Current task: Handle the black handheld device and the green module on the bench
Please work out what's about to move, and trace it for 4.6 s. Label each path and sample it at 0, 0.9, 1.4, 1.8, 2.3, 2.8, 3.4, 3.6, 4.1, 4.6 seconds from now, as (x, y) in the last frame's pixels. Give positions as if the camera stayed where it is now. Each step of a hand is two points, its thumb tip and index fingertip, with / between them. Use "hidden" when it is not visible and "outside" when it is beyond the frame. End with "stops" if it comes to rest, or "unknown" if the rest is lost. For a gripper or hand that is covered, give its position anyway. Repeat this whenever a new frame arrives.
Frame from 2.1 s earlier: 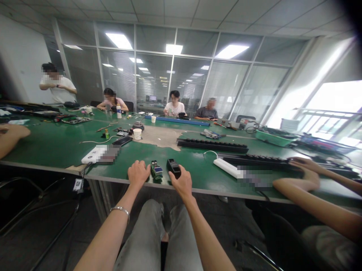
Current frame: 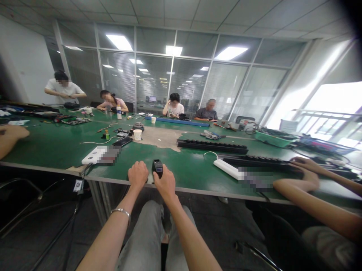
black handheld device casing: (158, 168) (176, 169) (177, 170) (176, 170) (175, 170) (162, 161) (156, 169) (158, 169) (158, 169) (168, 160)
right hand: (157, 173)/(163, 166) (175, 172)/(182, 166) (174, 172)/(184, 166) (175, 174)/(181, 168) (175, 174)/(180, 168) (162, 163)/(169, 157) (156, 175)/(162, 166) (155, 174)/(164, 164) (157, 173)/(163, 166) (168, 162)/(173, 156)

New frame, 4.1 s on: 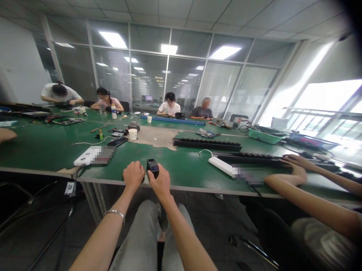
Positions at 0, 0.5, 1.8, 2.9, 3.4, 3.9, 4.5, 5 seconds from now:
black handheld device casing: (153, 168) (163, 158) (169, 168) (157, 162) (153, 163) (153, 168) (161, 159) (166, 166)
right hand: (151, 172)/(158, 164) (162, 160)/(168, 155) (168, 173)/(175, 166) (156, 164)/(162, 159) (151, 166)/(157, 162) (151, 174)/(160, 164) (160, 163)/(167, 156) (165, 171)/(172, 163)

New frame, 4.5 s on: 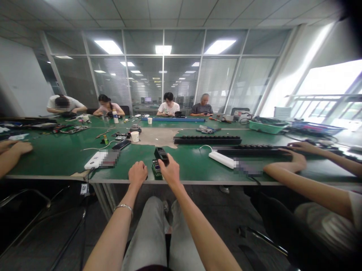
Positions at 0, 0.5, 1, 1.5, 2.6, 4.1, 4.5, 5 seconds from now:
black handheld device casing: (162, 157) (167, 164) (167, 166) (169, 163) (154, 166) (172, 165) (163, 157) (156, 161)
right hand: (161, 161)/(167, 154) (167, 168)/(172, 160) (168, 172)/(173, 162) (169, 165)/(172, 160) (153, 170)/(158, 165) (171, 169)/(178, 163) (163, 160)/(167, 156) (155, 163)/(160, 162)

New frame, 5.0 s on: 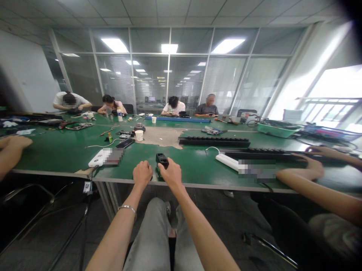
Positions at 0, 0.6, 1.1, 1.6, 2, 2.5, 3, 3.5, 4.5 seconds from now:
black handheld device casing: (162, 161) (162, 166) (163, 164) (178, 161) (178, 166) (180, 166) (177, 164) (162, 162) (161, 164)
right hand: (161, 164)/(166, 163) (159, 172)/(167, 164) (161, 168)/(167, 167) (179, 165)/(182, 161) (177, 170)/(183, 166) (176, 171)/(188, 165) (177, 167)/(180, 165) (160, 166)/(165, 162) (160, 168)/(165, 165)

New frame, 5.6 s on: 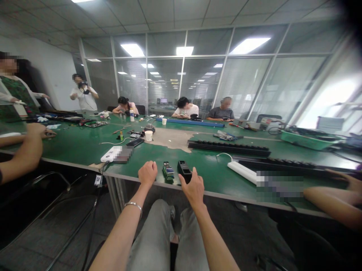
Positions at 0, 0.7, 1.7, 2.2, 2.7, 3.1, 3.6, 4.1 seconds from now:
black handheld device casing: (184, 171) (185, 170) (168, 164) (168, 168) (168, 170) (169, 163) (185, 167) (186, 170)
right hand: (181, 175)/(195, 167) (185, 173)/(190, 170) (166, 167)/(173, 166) (166, 173)/(174, 165) (167, 175)/(175, 167) (168, 168)/(174, 161) (184, 171)/(192, 166) (182, 174)/(195, 167)

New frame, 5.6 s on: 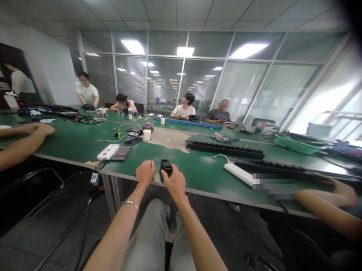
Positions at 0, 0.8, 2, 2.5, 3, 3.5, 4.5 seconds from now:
black handheld device casing: (166, 167) (166, 170) (185, 170) (186, 172) (186, 172) (182, 164) (166, 169)
right hand: (165, 171)/(171, 166) (164, 174)/(172, 165) (184, 173)/(192, 167) (184, 174)/(193, 167) (183, 176)/(193, 170) (182, 168)/(186, 165) (164, 174)/(171, 168)

